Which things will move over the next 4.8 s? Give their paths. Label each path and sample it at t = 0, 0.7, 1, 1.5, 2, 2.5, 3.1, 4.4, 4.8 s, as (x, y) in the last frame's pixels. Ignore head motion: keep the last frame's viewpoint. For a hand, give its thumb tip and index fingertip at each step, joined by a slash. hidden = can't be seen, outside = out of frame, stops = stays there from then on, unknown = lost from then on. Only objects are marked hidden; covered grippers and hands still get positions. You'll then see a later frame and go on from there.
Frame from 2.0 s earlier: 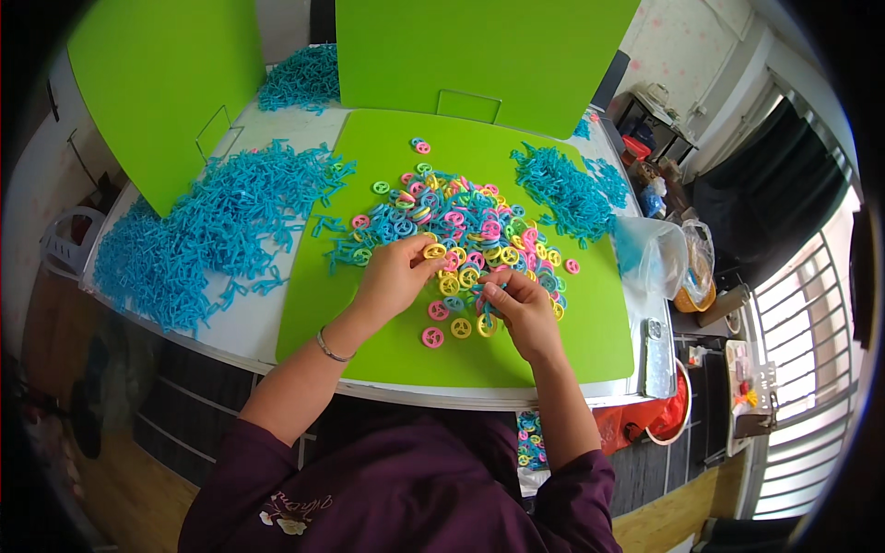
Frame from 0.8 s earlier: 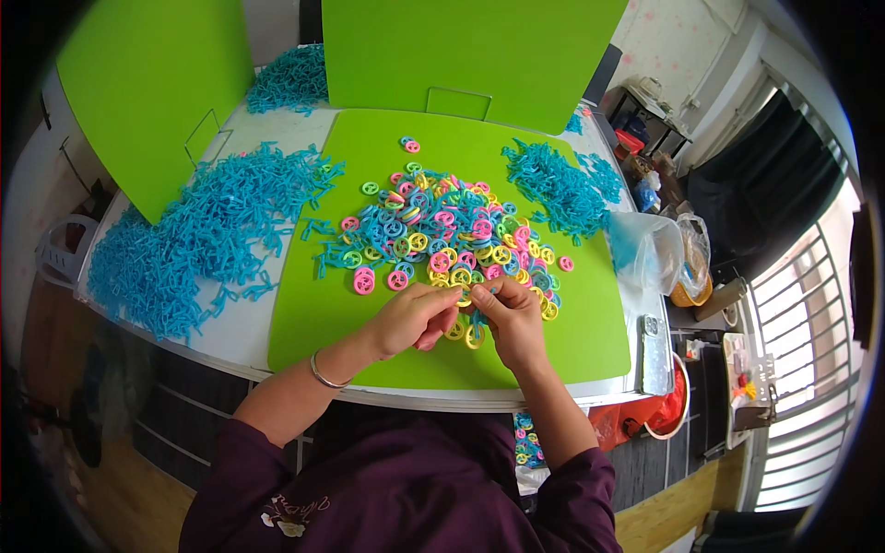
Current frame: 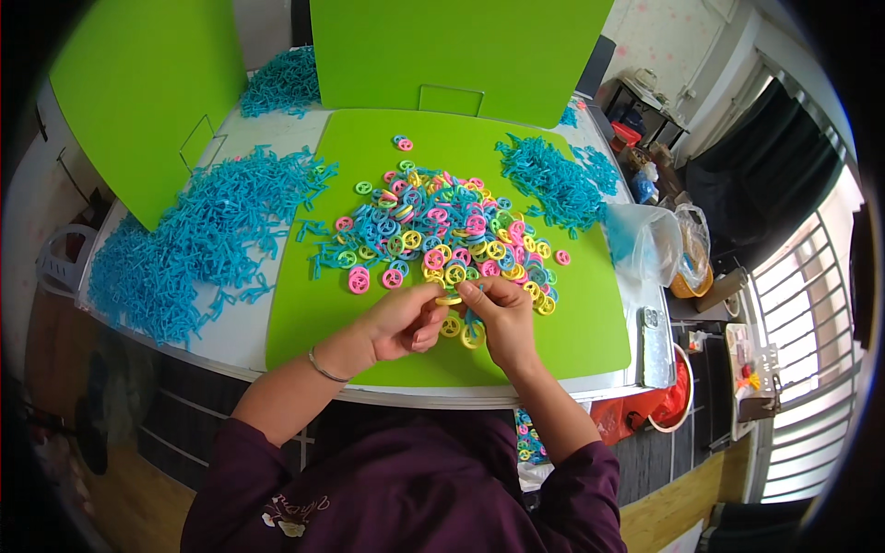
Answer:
pink plastic wheel: hidden (427, 305) (426, 295) (448, 292) (453, 297) (454, 292) (459, 286) (476, 290) (474, 287)
pink plastic wheel: (424, 337) (424, 337) (424, 337) (424, 337) (424, 337) (424, 337) (424, 337) (457, 301) (462, 298)
left hand: (443, 280)/(432, 324) (432, 314)/(417, 296) (435, 306)/(422, 293) (445, 273)/(452, 292) (445, 281)/(450, 302) (446, 274)/(452, 296) (448, 272)/(446, 300) (459, 304)/(457, 299) (461, 299)/(464, 288)
right hand: (466, 287)/(462, 293) (546, 380)/(543, 358) (468, 295)/(489, 281) (461, 296)/(457, 285) (465, 289)/(465, 289) (470, 284)/(469, 286) (478, 276)/(472, 279) (482, 281)/(473, 271) (478, 284)/(467, 271)

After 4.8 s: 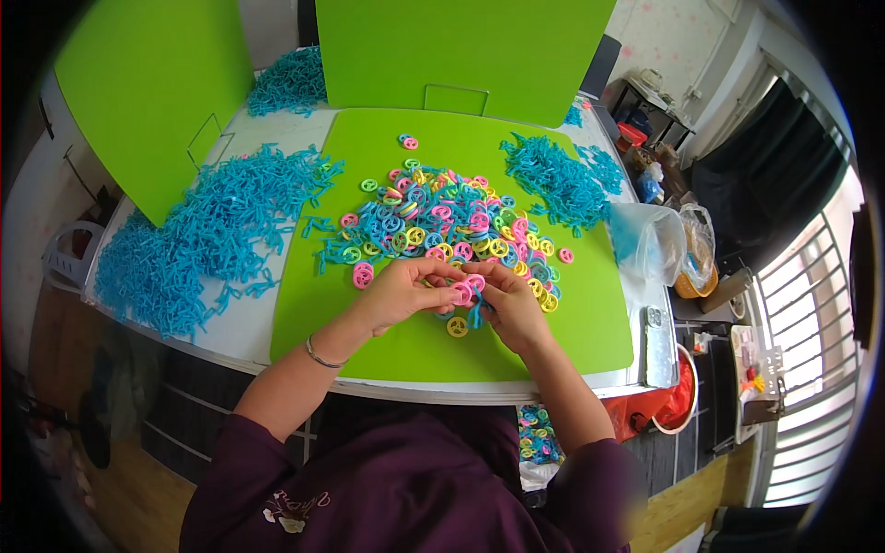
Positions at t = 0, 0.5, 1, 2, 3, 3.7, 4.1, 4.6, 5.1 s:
pink plastic wheel: (474, 283) (471, 293) (467, 303) hidden hidden hidden hidden hidden hidden
blue toy bike frame: (476, 310) (456, 297) (477, 278) (463, 284) (561, 417) hidden hidden hidden hidden
pink plastic wheel: (460, 293) (449, 272) (458, 269) (462, 272) (547, 424) hidden hidden hidden hidden
pink plastic wheel: (362, 271) (362, 271) (362, 271) (362, 271) (371, 271) (405, 263) (430, 257) (434, 271) (455, 262)
blue toy bike frame: hidden hidden hidden hidden hidden hidden (526, 262) (453, 290) (463, 287)
pink plastic wheel: hidden hidden hidden hidden (396, 275) (415, 270) (428, 267) (429, 279) hidden
left hand: (460, 294)/(463, 284) (441, 271)/(451, 266) (449, 266)/(457, 258) (451, 273)/(461, 261) (383, 286)/(377, 261) (430, 266)/(436, 252) (424, 249)/(439, 240) (426, 258)/(440, 247) (450, 266)/(457, 257)
right hand: (477, 280)/(467, 267) (476, 304)/(468, 278) (480, 278)/(469, 265) (464, 290)/(468, 257) (570, 407)/(549, 380) (503, 320)/(506, 295) (521, 268)/(519, 265) (456, 279)/(448, 261) (471, 268)/(461, 258)

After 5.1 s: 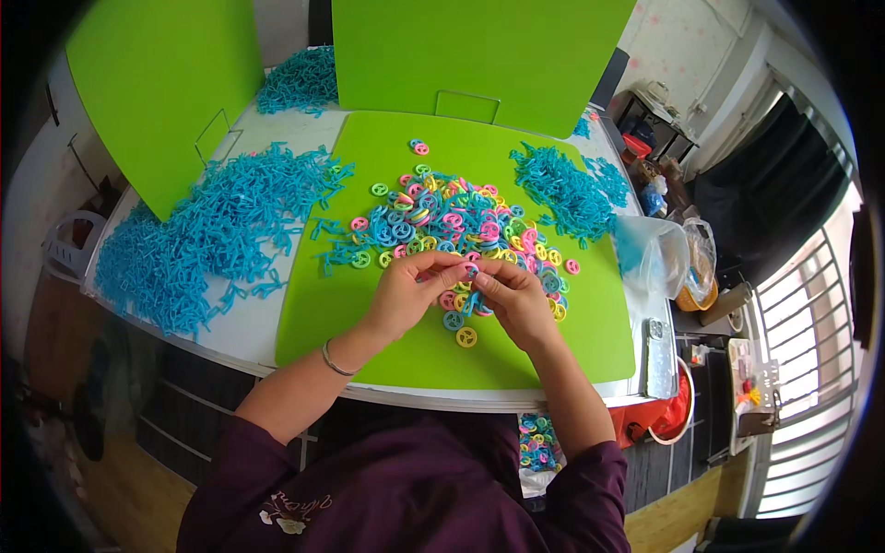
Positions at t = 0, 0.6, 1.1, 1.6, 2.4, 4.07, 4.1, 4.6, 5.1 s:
pink plastic wheel: (467, 270) (468, 278) (466, 281) (476, 276) hidden (444, 306) (443, 306) (448, 301) hidden
blue toy bike frame: (472, 294) (468, 304) (469, 306) (475, 294) (501, 275) (462, 284) (461, 284) (467, 281) (470, 285)
pink plastic wheel: hidden hidden hidden (427, 280) (431, 291) (458, 262) (458, 262) (460, 266) (463, 274)
left hand: (460, 273)/(467, 265) (458, 278)/(462, 270) (457, 273)/(463, 267) (462, 273)/(470, 258) (432, 260)/(449, 255) (445, 262)/(445, 243) (446, 262)/(447, 244) (452, 264)/(455, 259) (451, 269)/(455, 265)
right hand: (480, 275)/(471, 265) (478, 283)/(474, 279) (466, 293)/(472, 270) (478, 286)/(485, 274) (495, 287)/(493, 277) (459, 290)/(456, 293) (459, 289)/(455, 294) (466, 287)/(465, 286) (469, 291)/(474, 273)

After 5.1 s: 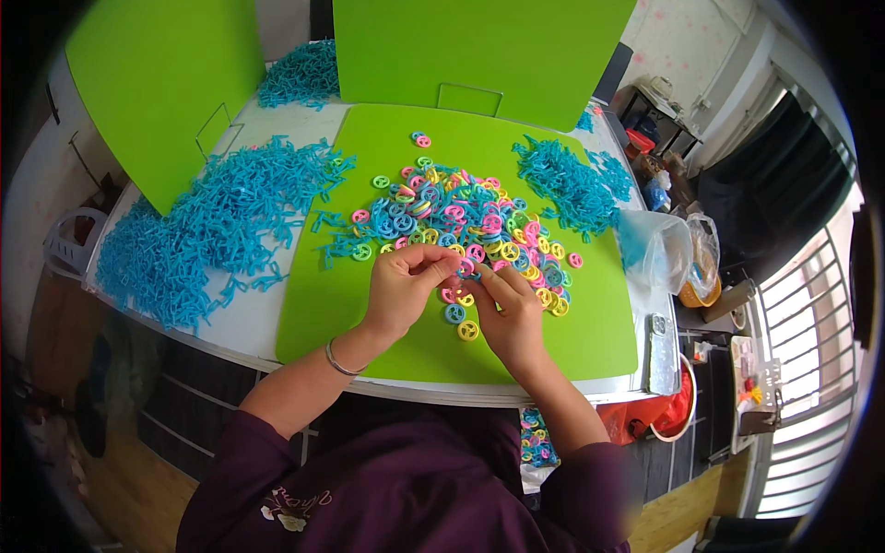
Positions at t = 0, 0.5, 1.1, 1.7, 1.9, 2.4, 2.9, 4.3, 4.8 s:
blue toy bike frame: hidden hidden hidden hidden (483, 234) (477, 254) (477, 254) (463, 268) (470, 264)
blue plastic wheel: hidden hidden hidden hidden (398, 236) (419, 245) (454, 251) (450, 257) (458, 256)
left hand: (453, 262)/(456, 258) (439, 236)/(451, 220) (407, 252)/(401, 226) (414, 246)/(413, 223) (406, 248)/(403, 225) (434, 251)/(422, 234) (438, 243)/(443, 244) (441, 248)/(447, 245) (445, 249)/(451, 238)
right hand: (471, 284)/(475, 266) (493, 278)/(490, 258) (562, 385)/(555, 357) (458, 228)/(462, 217) (484, 234)/(486, 219) (484, 264)/(477, 238) (490, 247)/(491, 252) (457, 274)/(457, 260) (460, 272)/(464, 248)

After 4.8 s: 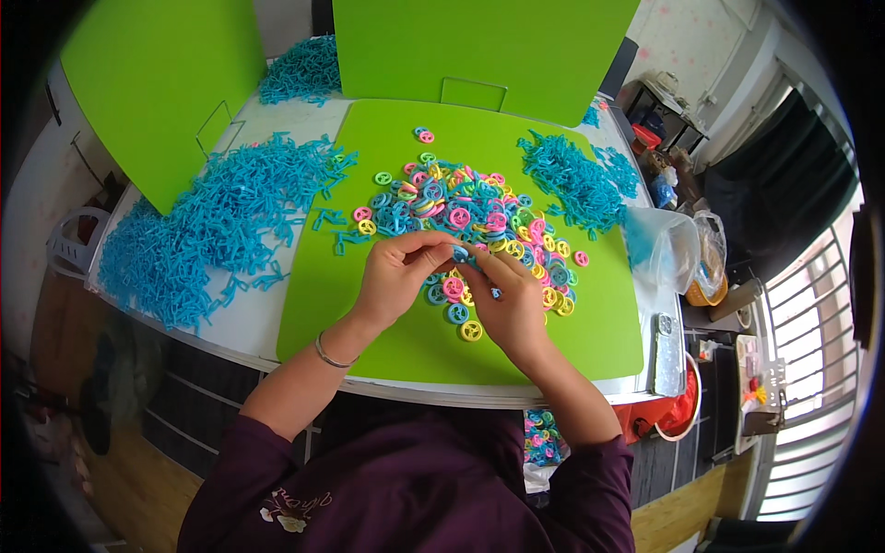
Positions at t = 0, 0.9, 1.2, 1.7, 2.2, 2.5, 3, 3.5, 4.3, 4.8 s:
blue toy bike frame: (474, 263) (505, 268) (483, 273) (479, 273) (479, 274) (476, 276) (480, 278) (578, 419) hidden hidden
blue plastic wheel: (462, 254) (508, 289) (493, 290) (484, 294) (481, 297) (477, 297) (475, 295) hidden hidden hidden
blue plastic wheel: hidden (436, 286) (459, 257) (469, 259) (467, 258) (463, 257) (464, 258) hidden hidden hidden
left hand: (448, 247)/(455, 236) (436, 292)/(437, 274) (454, 262)/(453, 257) (454, 265)/(462, 253) (446, 259)/(456, 252) (449, 253)/(453, 251) (448, 241)/(460, 233) (415, 278)/(406, 266) (459, 290)/(461, 277) (458, 268)/(458, 264)
right hand: (464, 271)/(469, 247) (509, 245)/(502, 250) (486, 251)/(480, 260) (488, 250)/(477, 258) (487, 249)/(478, 260) (481, 249)/(479, 261) (489, 252)/(486, 258) (583, 424)/(575, 399) (492, 281)/(487, 267) (480, 283)/(478, 276)

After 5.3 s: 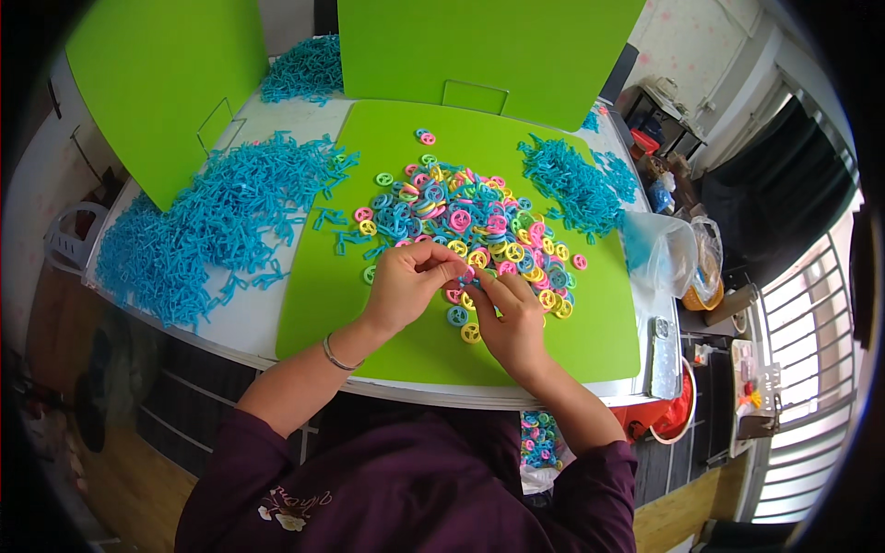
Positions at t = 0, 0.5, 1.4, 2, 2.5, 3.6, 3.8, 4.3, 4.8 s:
blue toy bike frame: (472, 283) (472, 297) (505, 291) (486, 290) (481, 290) (473, 282) (474, 282) hidden hidden
pink plastic wheel: (466, 274) (465, 272) (502, 313) (483, 312) (476, 312) (470, 302) (473, 304) hidden hidden
left hand: (459, 267)/(461, 264) (457, 258)/(460, 256) (455, 295)/(461, 283) (459, 269)/(469, 263) (467, 264)/(470, 258) (462, 259)/(465, 260) (463, 262)/(465, 259) (447, 236)/(453, 228) (431, 267)/(425, 239)
right hand: (472, 289)/(477, 271) (485, 293)/(480, 261) (504, 268)/(493, 266) (495, 270)/(481, 265) (489, 270)/(473, 265) (478, 278)/(475, 258) (479, 276)/(476, 256) (498, 291)/(493, 270) (566, 397)/(552, 362)

